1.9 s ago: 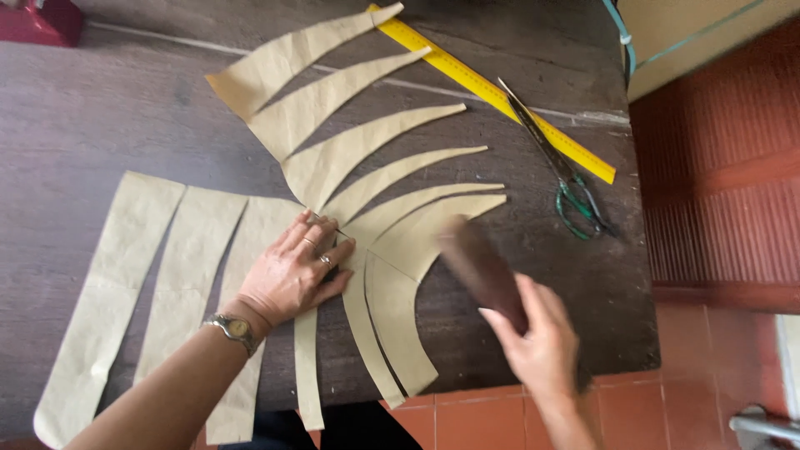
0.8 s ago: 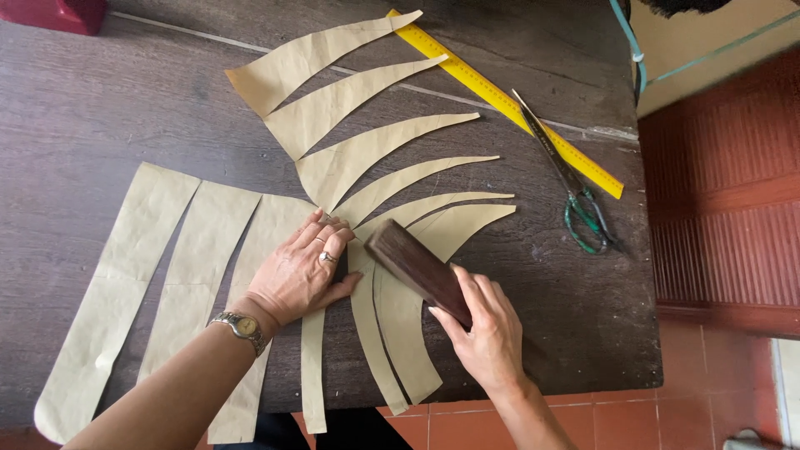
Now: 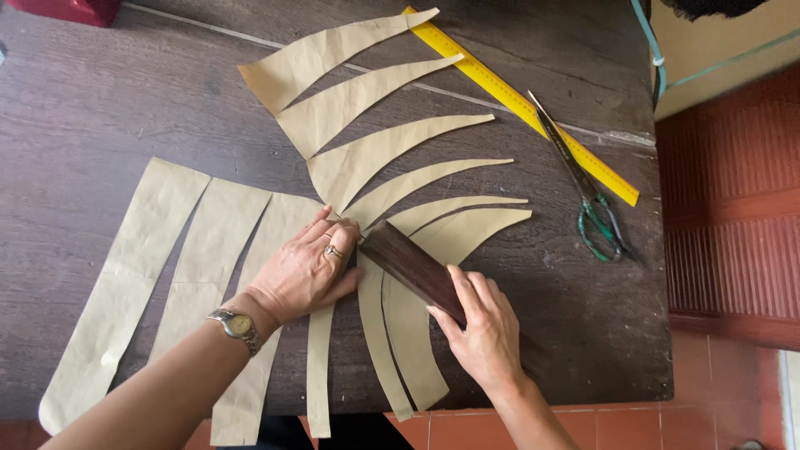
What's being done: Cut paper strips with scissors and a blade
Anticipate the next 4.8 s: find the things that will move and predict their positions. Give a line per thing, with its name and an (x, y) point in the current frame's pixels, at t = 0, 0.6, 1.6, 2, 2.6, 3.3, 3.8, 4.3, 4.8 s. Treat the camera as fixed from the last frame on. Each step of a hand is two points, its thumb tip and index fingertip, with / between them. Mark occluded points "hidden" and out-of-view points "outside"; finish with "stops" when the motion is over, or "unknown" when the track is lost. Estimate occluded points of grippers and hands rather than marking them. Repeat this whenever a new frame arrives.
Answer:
left hand: (358, 266)/(355, 243) (341, 243)/(347, 242) (221, 272)/(229, 251) (173, 305)/(185, 282) (107, 224)/(126, 213) (111, 202)/(128, 188) (199, 289)/(227, 227) (228, 305)/(265, 245) (260, 284)/(292, 221)
right hand: (432, 307)/(449, 266) (428, 299)/(449, 260) (423, 298)/(441, 256) (414, 305)/(442, 251) (344, 311)/(341, 287) (351, 315)/(346, 295) (342, 318)/(336, 297) stops

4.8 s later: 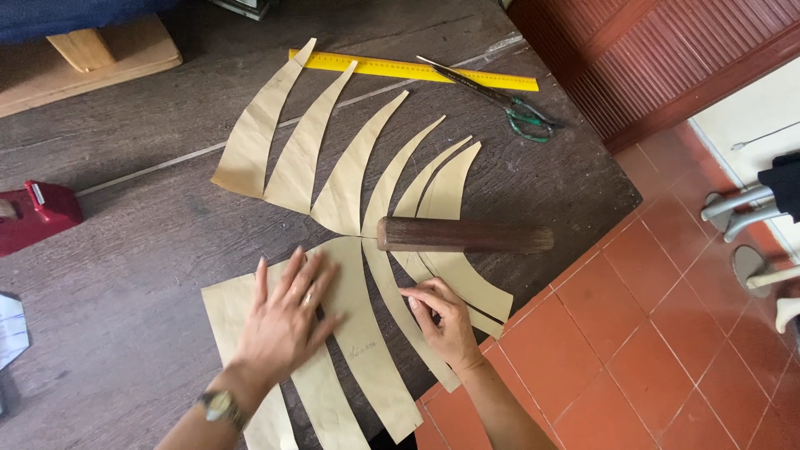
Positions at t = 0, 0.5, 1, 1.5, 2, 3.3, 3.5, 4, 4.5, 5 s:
slit brown paper pattern: (354, 238) (349, 236) (354, 236) (355, 235) (354, 238) (155, 202) stops
piece of clear tape: hidden hidden hidden hidden hidden hidden hidden hidden (68, 195) (138, 226)
left hand: (347, 317)/(337, 261) (352, 274)/(350, 229) (350, 272)/(351, 226) (353, 272)/(352, 225) (352, 274)/(350, 229) (154, 339)/(133, 303) outside (31, 248)/outside (26, 248)/outside (86, 237)/(56, 226)
right hand: (414, 300)/(399, 291) (410, 302)/(397, 295) (412, 300)/(400, 294) (414, 298)/(399, 290) (413, 302)/(398, 294) (354, 272)/(342, 266) (155, 245)/(135, 235) (14, 203)/(28, 199) (69, 195)/(87, 194) (141, 225)/(142, 229)

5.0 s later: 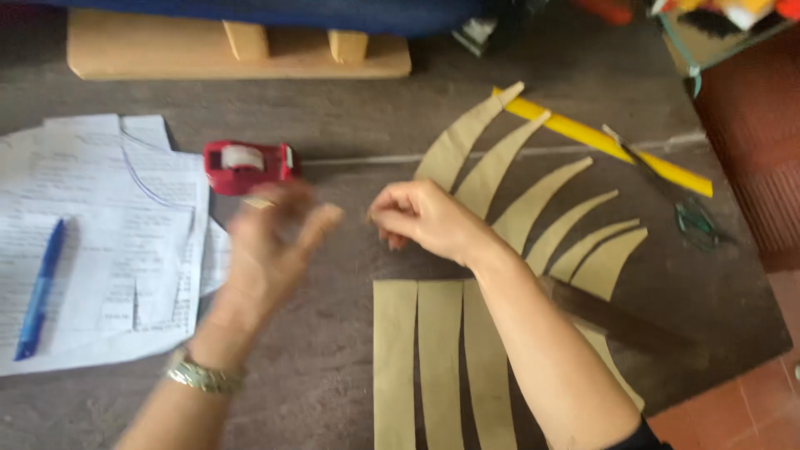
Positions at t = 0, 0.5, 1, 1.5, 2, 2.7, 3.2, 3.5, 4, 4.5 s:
slit brown paper pattern: (519, 262) (519, 262) (519, 262) (567, 275) (542, 276) (507, 282) stops
piece of clear tape: (370, 217) (441, 356) (493, 331) (515, 279) (519, 280) (518, 282) (517, 284) (518, 283) (518, 285) hidden
left hand: (338, 216)/(314, 196) (436, 357)/(426, 361) (491, 333)/(486, 340) (509, 277)/(507, 281) (512, 277)/(512, 284) (513, 282)/(512, 287) (513, 282)/(509, 286) (515, 281)/(511, 285) (520, 282)/(511, 291) (522, 285)/(507, 303)
right hand: (374, 218)/(369, 221) (447, 361)/(439, 358) (560, 334)/(541, 325) (552, 335)/(544, 309) (518, 338)/(524, 291) (519, 334)/(525, 286) stops

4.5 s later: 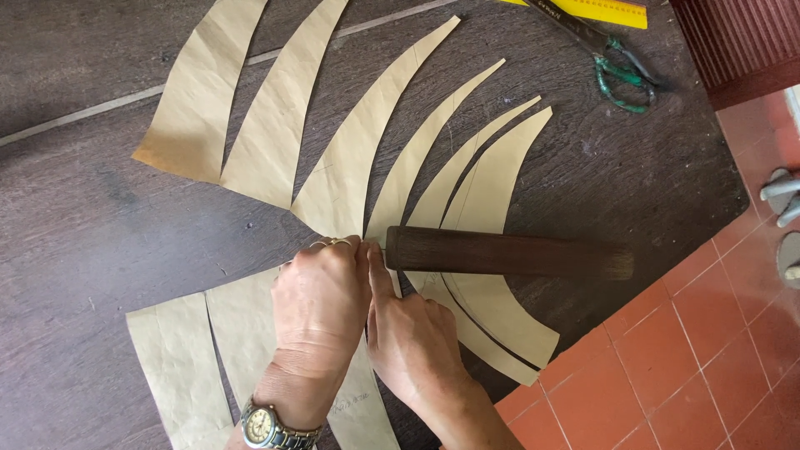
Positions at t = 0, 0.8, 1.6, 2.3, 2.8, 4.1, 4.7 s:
green-handled scissors: (589, 36) (589, 36) (589, 36) (589, 36) (589, 36) (576, 36) (715, 273)
left hand: (366, 248)/(356, 274) (362, 307)/(369, 250) (337, 305)/(358, 244) (79, 444)/(55, 397) (94, 440)/(66, 402) (98, 414)/(72, 378) (97, 428)/(54, 384)
right hand: (378, 306)/(375, 246) (380, 304)/(378, 249) (412, 318)/(403, 273) (523, 384)/(509, 355) (555, 343)/(547, 309) (616, 94)/(615, 36) (673, 298)/(675, 289)

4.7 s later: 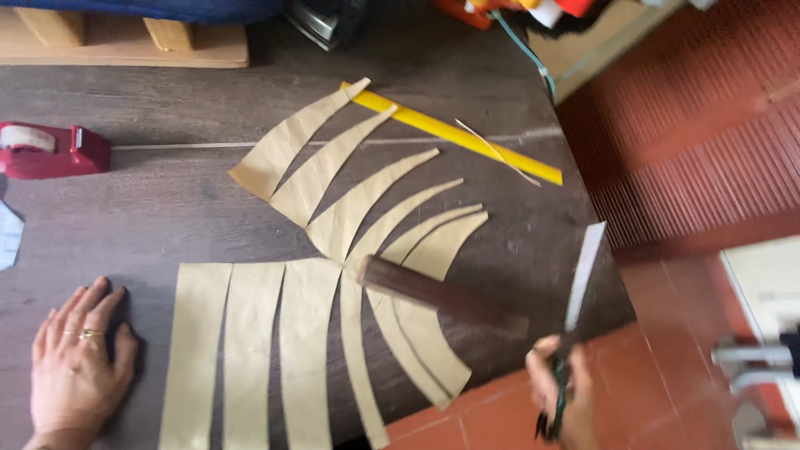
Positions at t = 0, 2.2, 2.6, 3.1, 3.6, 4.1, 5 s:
green-handled scissors: (569, 335) outside outside outside outside outside outside
left hand: (126, 334)/(119, 292) (239, 429)/(255, 367) (246, 446)/(263, 405) outside outside/(279, 449) outside/(275, 446) (259, 389)/(283, 376)
right hand: (548, 355)/(550, 350) outside outside outside outside outside outside

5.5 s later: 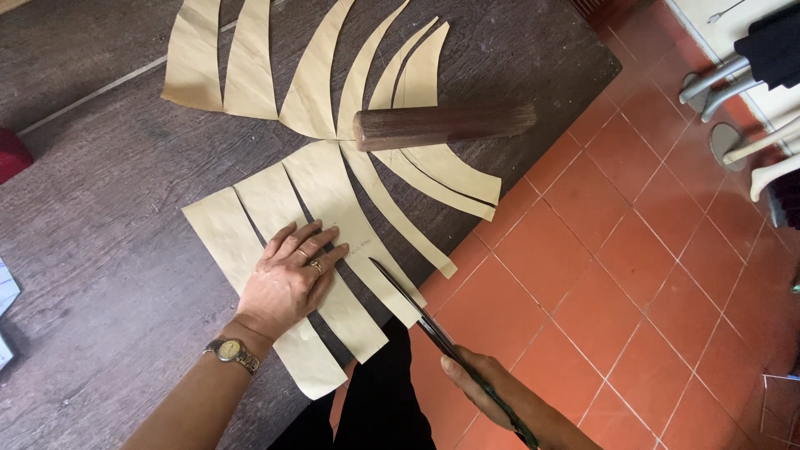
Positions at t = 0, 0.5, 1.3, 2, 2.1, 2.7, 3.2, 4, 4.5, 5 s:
green-handled scissors: (450, 350) (430, 325) (412, 304) (410, 307) (406, 305) (389, 293) (398, 307) (377, 268) (362, 248) (355, 243)
left hand: (333, 266)/(346, 246) (333, 260)/(346, 231) (310, 206)/(314, 188) (365, 275)/(366, 260) (362, 271)/(364, 261) (352, 264)/(357, 259) (353, 262)/(359, 257) (342, 264)/(354, 256) (339, 255)/(337, 253) (333, 256)/(334, 259)
right hand: (440, 359)/(451, 380) (422, 334)/(433, 357) (430, 335)/(401, 319) (416, 315)/(404, 355) (413, 315)/(397, 354) (381, 311)/(396, 336) (404, 329)/(397, 327) (369, 277)/(382, 303) (355, 249)/(368, 286) (348, 238)/(363, 282)

